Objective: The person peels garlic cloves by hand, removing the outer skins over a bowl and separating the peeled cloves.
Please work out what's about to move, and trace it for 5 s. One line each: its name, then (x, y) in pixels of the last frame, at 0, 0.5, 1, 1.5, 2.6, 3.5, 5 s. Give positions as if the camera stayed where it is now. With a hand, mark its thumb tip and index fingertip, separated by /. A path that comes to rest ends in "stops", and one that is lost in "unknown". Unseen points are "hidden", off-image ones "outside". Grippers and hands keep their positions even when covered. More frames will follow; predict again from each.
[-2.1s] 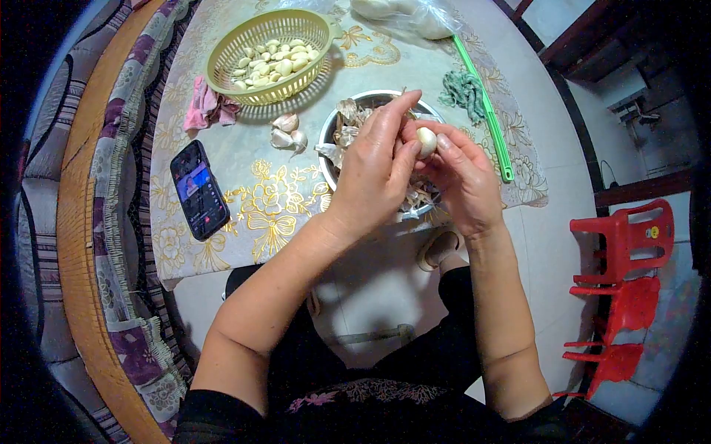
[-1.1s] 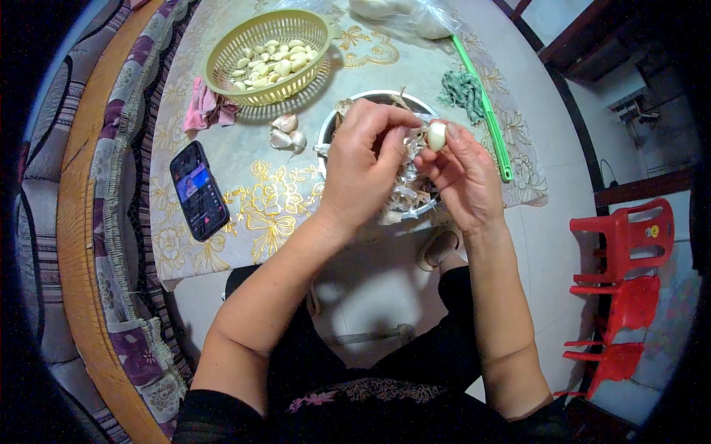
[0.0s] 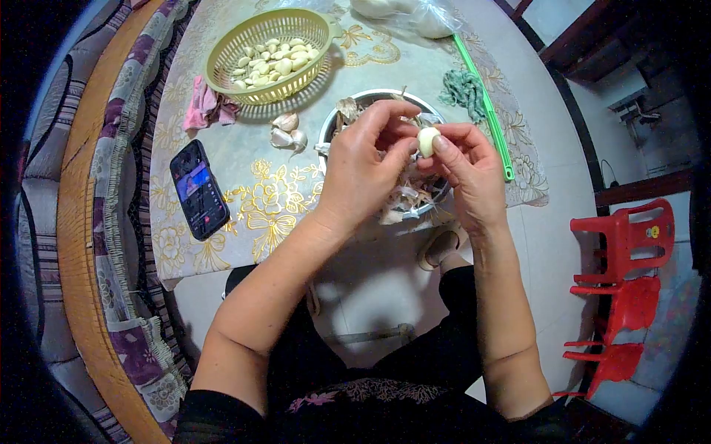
garlic clove: (299, 139) (299, 139) (299, 139) (299, 139) (299, 139) (257, 101) hidden
left hand: (411, 139)/(412, 115) (411, 139)/(415, 109) (400, 139)/(409, 105) (386, 126)/(390, 103) (373, 148)/(373, 128) (416, 186)/(426, 148) (439, 174)/(449, 158)
right hand: (439, 139)/(434, 129) (446, 133)/(438, 130) (427, 142)/(427, 134) (445, 139)/(431, 127) (257, 85)/(267, 79) (243, 115)/(247, 96) outside

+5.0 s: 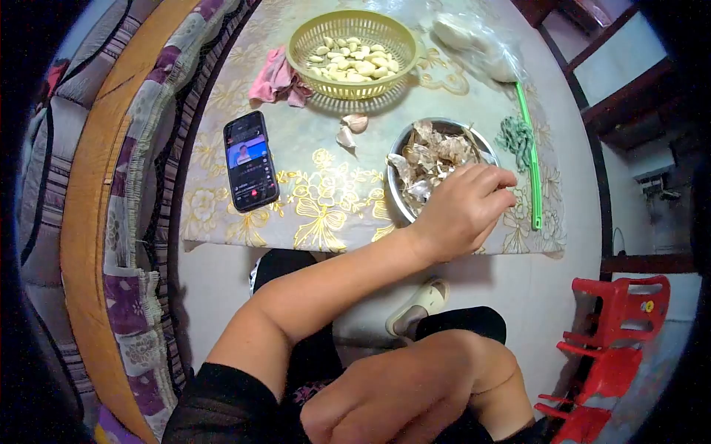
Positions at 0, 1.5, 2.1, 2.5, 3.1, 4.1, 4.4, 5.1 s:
garlic clove: hidden hidden (520, 175) (503, 163) (488, 166) (489, 168) (515, 164) (571, 179)
left hand: (496, 211)/(509, 200) (495, 213)/(510, 204) (484, 177)/(491, 165) (486, 158)/(492, 142) (479, 158)/(484, 143) (483, 154)/(486, 145) (470, 145)/(478, 140) (473, 182)/(473, 164)
right hand: outside outside (538, 178)/(505, 150) (506, 170)/(506, 152) (490, 179)/(497, 159) (485, 178)/(492, 163) (513, 170)/(516, 158) (572, 186)/(572, 173)

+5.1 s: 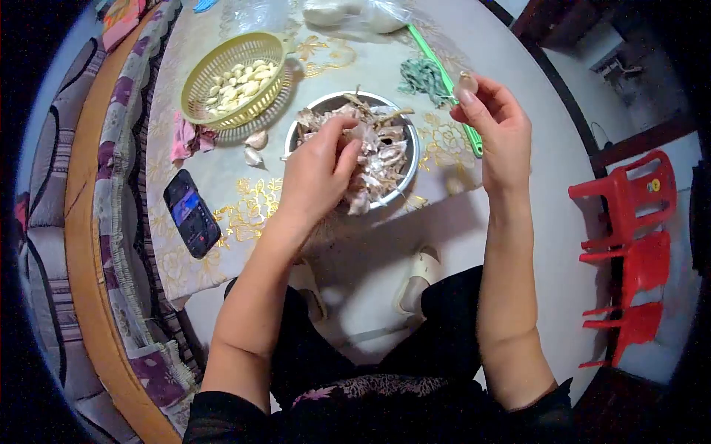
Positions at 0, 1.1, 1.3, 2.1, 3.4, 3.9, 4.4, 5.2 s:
garlic clove: (465, 85) (386, 131) (375, 132) (401, 101) (378, 121) (430, 91) (383, 122) (388, 115)
left hand: (357, 143)/(352, 126) (369, 135)/(368, 107) (360, 134)/(357, 106) (364, 141)/(364, 97) (358, 127)/(351, 79) (363, 129)/(363, 93) (353, 122)/(360, 99) (372, 135)/(376, 96)
right hand: (464, 91)/(465, 79) (384, 137)/(382, 123) (378, 137)/(374, 124) (409, 102)/(398, 97) (389, 117)/(377, 113) (439, 92)/(426, 84) (390, 119)/(376, 109) (401, 111)/(385, 104)

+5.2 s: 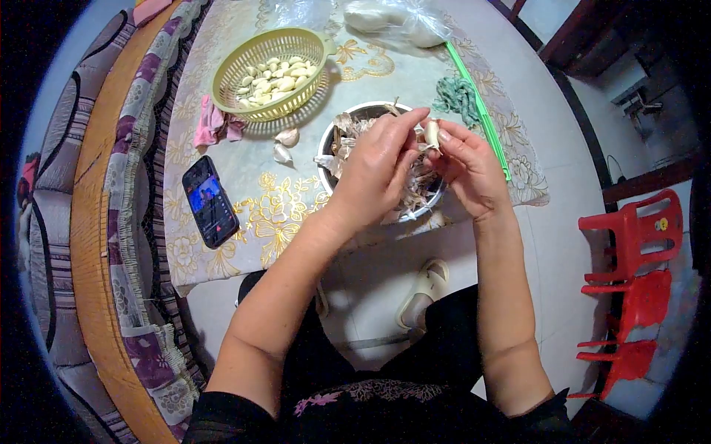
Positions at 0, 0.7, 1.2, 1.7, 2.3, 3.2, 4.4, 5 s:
garlic clove: (431, 133) (441, 126) (423, 144) (415, 144) (404, 149) (432, 128) (405, 148) (447, 122)
left hand: (414, 152)/(425, 114) (407, 158)/(417, 129) (382, 133)/(388, 115) (397, 139)/(395, 120) (393, 144)/(391, 116) (389, 137)/(398, 130) (393, 143)/(396, 108) (386, 134)/(381, 110)
right hand: (443, 131)/(427, 122) (444, 124)/(437, 114) (426, 147)/(412, 122) (417, 149)/(414, 133) (411, 153)/(409, 139) (443, 129)/(431, 116) (409, 157)/(409, 134) (459, 126)/(447, 110)

